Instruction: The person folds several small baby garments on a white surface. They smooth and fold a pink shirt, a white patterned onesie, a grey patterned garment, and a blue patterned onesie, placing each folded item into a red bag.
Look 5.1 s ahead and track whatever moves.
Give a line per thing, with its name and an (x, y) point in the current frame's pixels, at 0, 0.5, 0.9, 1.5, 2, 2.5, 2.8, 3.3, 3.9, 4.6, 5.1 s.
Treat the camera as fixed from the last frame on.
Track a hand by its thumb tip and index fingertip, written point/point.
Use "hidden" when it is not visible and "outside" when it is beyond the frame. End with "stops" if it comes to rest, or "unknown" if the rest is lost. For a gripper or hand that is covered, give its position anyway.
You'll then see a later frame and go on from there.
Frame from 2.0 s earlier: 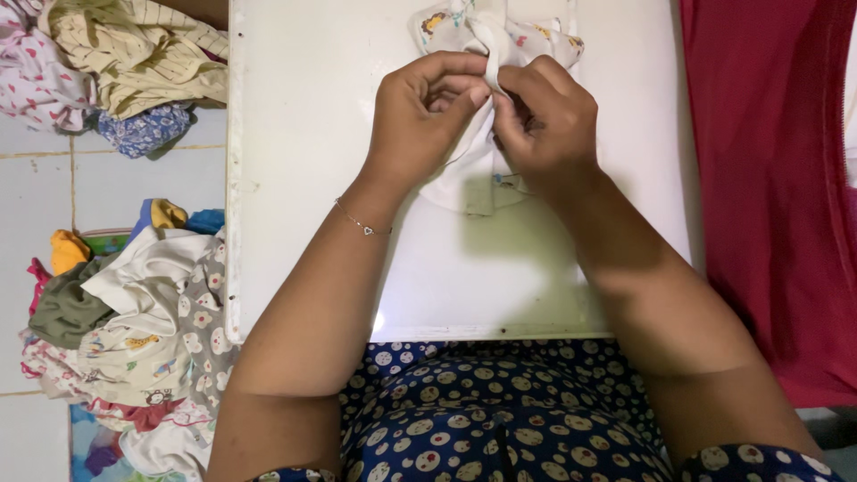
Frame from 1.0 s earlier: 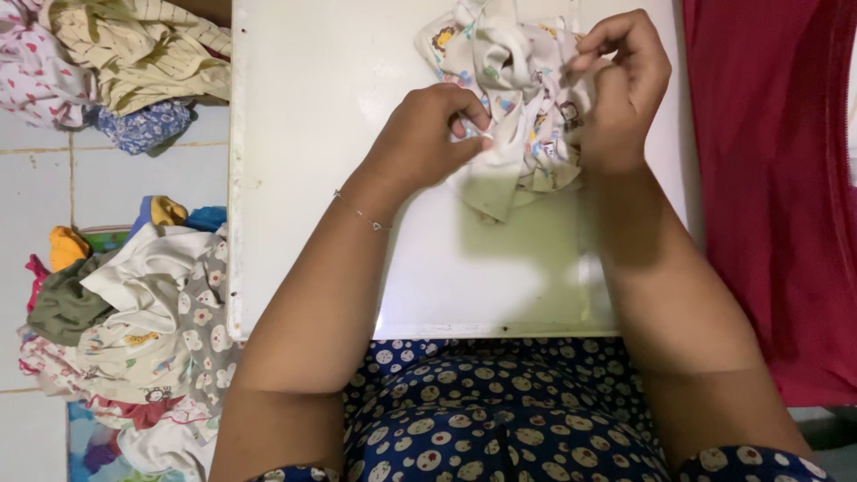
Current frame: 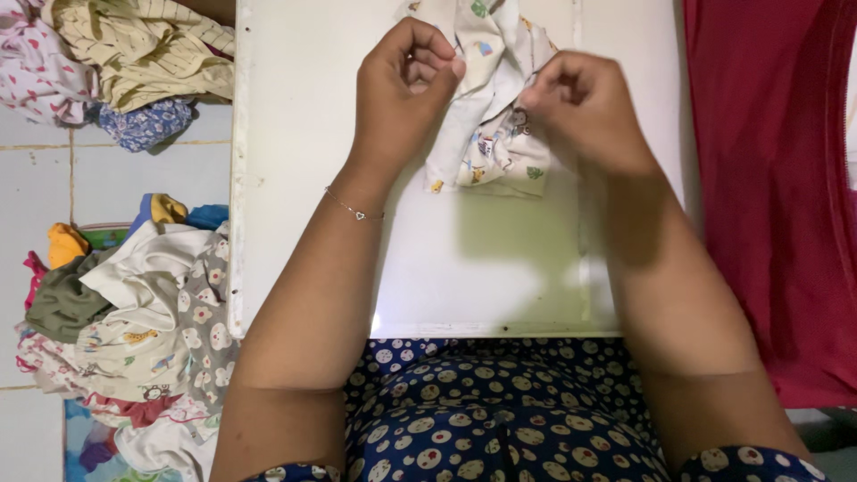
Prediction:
cream animal-print baby shirt: (493, 100) (509, 90) (504, 83) (494, 78) (493, 74) (494, 75) (510, 72) (504, 70) (533, 65) (500, 68) (487, 68)
left hand: (461, 63)/(446, 57) (470, 68)/(456, 50) (497, 85)/(479, 65) (489, 86)/(470, 69) (489, 80)/(465, 68) (492, 86)/(482, 73) (444, 71)/(434, 36) (442, 83)/(437, 20) (427, 78)/(431, 68) (332, 324)/(331, 330) (329, 315)/(329, 296)
right hand: (528, 89)/(538, 98) (559, 50)/(554, 49) (524, 77)/(531, 67) (500, 87)/(513, 78) (499, 89)/(505, 80) (517, 92)/(512, 76) (569, 53)/(572, 32) (535, 97)/(564, 50) (584, 42)/(641, 6) (527, 73)/(576, 48) (521, 72)/(562, 62)

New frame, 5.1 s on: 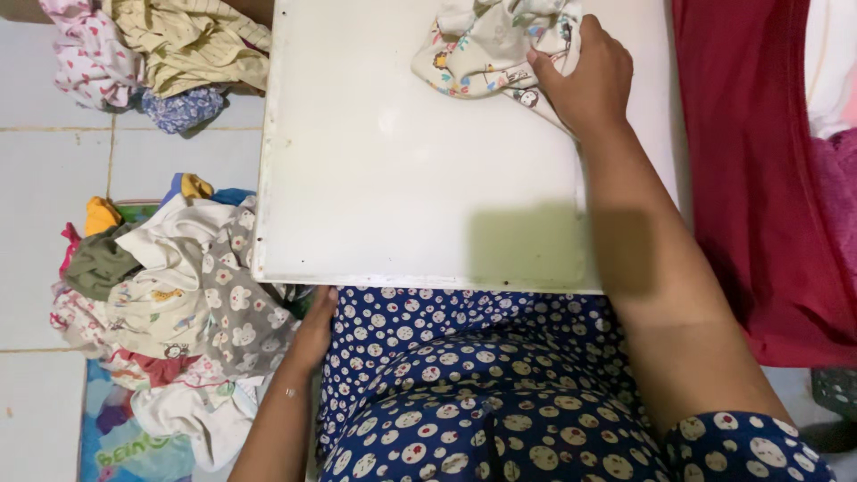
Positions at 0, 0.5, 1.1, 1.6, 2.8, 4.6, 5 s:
cream animal-print baby shirt: (498, 51) (503, 47) (504, 46) (499, 51) (545, 76) (494, 99) outside
left hand: (331, 292)/(333, 276) (345, 220)/(354, 212) (345, 236)/(352, 227) (341, 291)/(344, 281) (447, 108)/(443, 73) outside outside
right hand: (531, 56)/(574, 47) (535, 58)/(577, 50) (537, 56)/(578, 48) (533, 60)/(572, 51) (600, 125)/(643, 68) (668, 23)/(665, 25) outside

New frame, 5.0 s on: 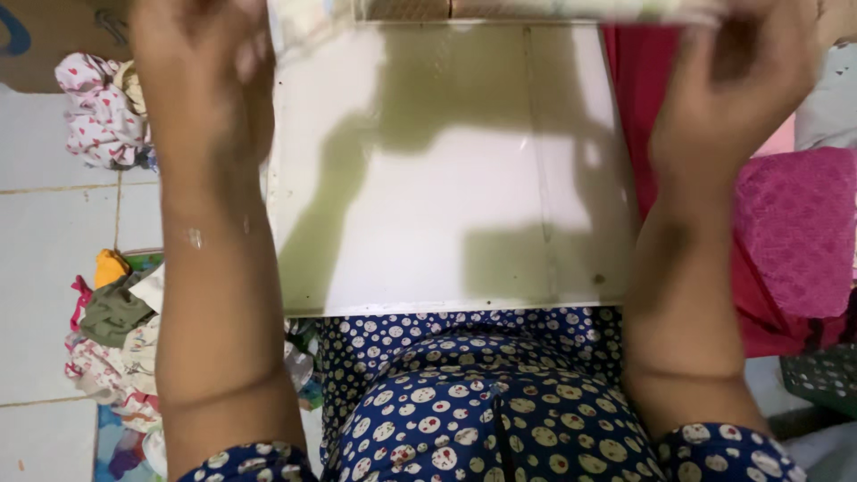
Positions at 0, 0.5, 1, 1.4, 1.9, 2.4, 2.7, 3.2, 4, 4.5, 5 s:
cream animal-print baby shirt: (482, 8) (460, 191) (459, 201) (461, 202) (461, 200) (464, 195) (469, 192) (470, 211) (460, 210) stops
left hand: (247, 6)/outside (371, 317)/(382, 297) (358, 321)/(372, 297) (350, 249)/(354, 225) (430, 157)/(415, 106) (387, 118)/(350, 70) (394, 90)/(374, 63) (378, 205)/(380, 184) (447, 206)/(437, 150) (386, 296)/(383, 236) (377, 302)/(381, 293)
right hand: (685, 22)/(685, 13) (569, 273)/(564, 259) (570, 292)/(567, 282) (570, 205)/(573, 207) (478, 171)/(500, 115) (548, 116)/(547, 91) (545, 106)/(534, 94) (575, 159)/(568, 157) (467, 207)/(478, 148) (553, 260)/(562, 210) (558, 266)/(560, 252)

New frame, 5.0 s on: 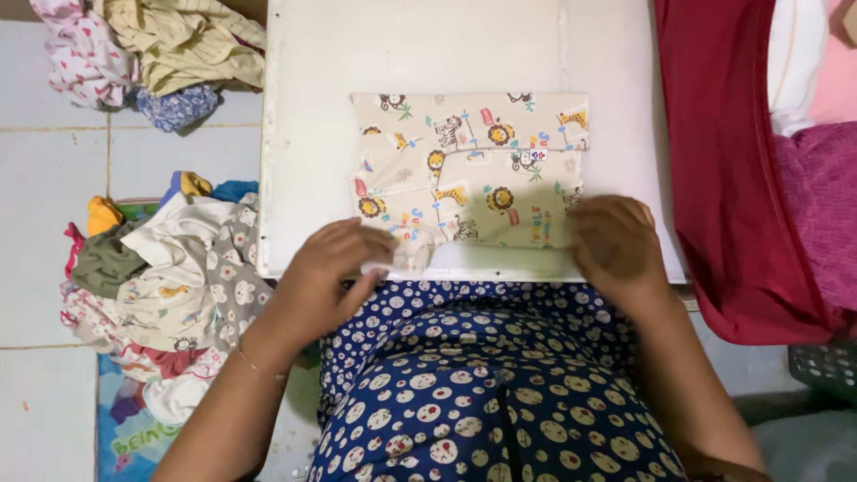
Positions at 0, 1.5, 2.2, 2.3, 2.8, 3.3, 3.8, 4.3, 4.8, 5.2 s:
cream animal-print baby shirt: (469, 174) (470, 137) (489, 138) (490, 138) (487, 141) (489, 113) (487, 108) (489, 108) (499, 149) (498, 149)
left hand: (379, 271)/(383, 262) (452, 223)/(445, 167) (472, 152)/(460, 95) (475, 159)/(470, 102) (453, 277)/(463, 237) (471, 212)/(474, 200) (460, 174)/(468, 140) (456, 192)/(476, 167) (467, 203)/(462, 184) (465, 187)/(470, 177)
right hand: (571, 238)/(574, 223) (475, 203)/(470, 140) (519, 275)/(508, 242) (511, 277)/(495, 244) (520, 266)/(511, 247) (525, 185)/(526, 182) (521, 175)/(521, 166) (521, 201)/(517, 169) (527, 200)/(531, 190) (521, 187)/(524, 179)

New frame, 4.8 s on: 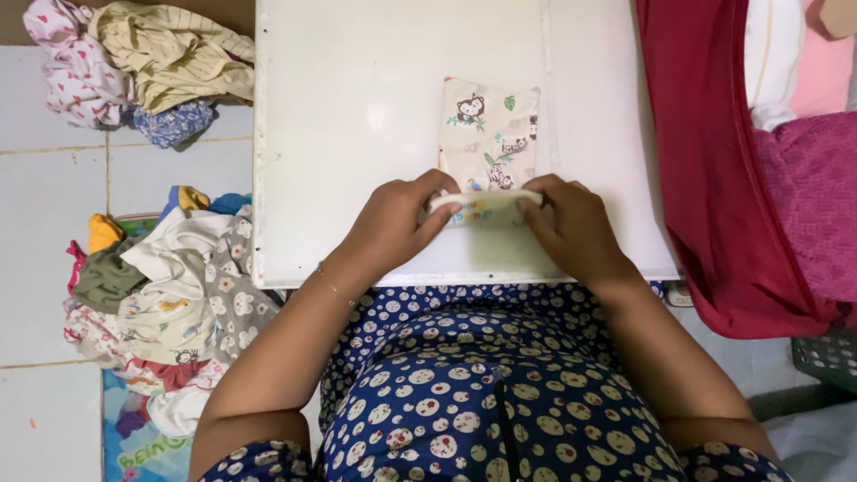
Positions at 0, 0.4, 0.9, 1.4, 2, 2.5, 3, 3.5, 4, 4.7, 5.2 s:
cream animal-print baby shirt: (489, 154) (488, 154) (479, 159) (479, 167) (482, 163) (484, 168) (486, 163) (504, 195) (764, 219) outside outside
left hand: (459, 209)/(454, 190) (457, 192)/(462, 183) (445, 216)/(456, 194) (452, 182)/(454, 163) (456, 178)/(439, 128) (459, 166)/(447, 159) (466, 143)/(437, 113) (502, 198)/(490, 165) (553, 172)/(555, 144) (571, 200)/(587, 155) (567, 198)/(581, 155)
right hand: (520, 204)/(524, 193) (514, 191)/(516, 183) (526, 218)/(519, 192) (525, 180)/(531, 160) (518, 171)/(531, 141) (521, 169)/(525, 164) (520, 162)/(527, 136) (500, 222)/(512, 137) (760, 249)/(835, 218) outside outside

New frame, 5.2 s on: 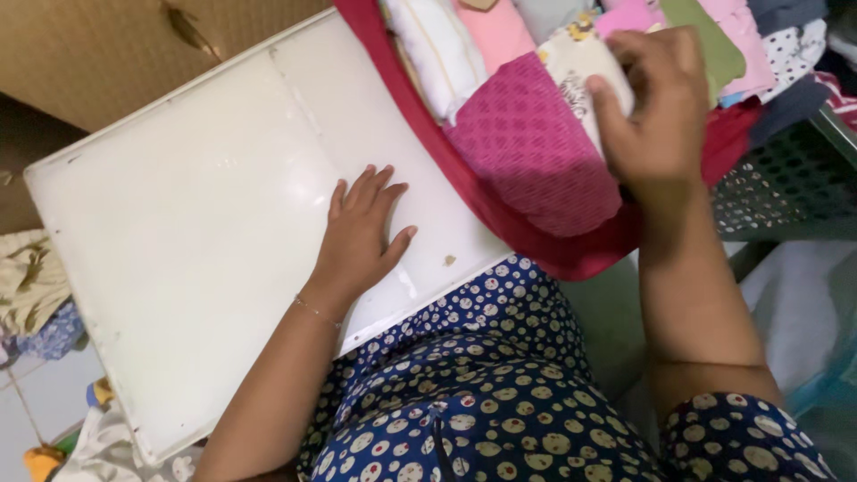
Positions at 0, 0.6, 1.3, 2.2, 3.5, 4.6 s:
grey bunny-print baby garment: outside outside outside outside (221, 248) (423, 141)
left hand: (410, 231)/(402, 188) (248, 311)/(223, 279) (164, 457)/(139, 467) (143, 457)/(118, 459) (79, 233)/(66, 224) (326, 296)/(239, 213)
right hand: (605, 92)/(615, 55) (488, 165)/(490, 165) (301, 299)/(304, 298) (301, 306)/(302, 304) (315, 221)/(308, 195) (521, 29)/outside

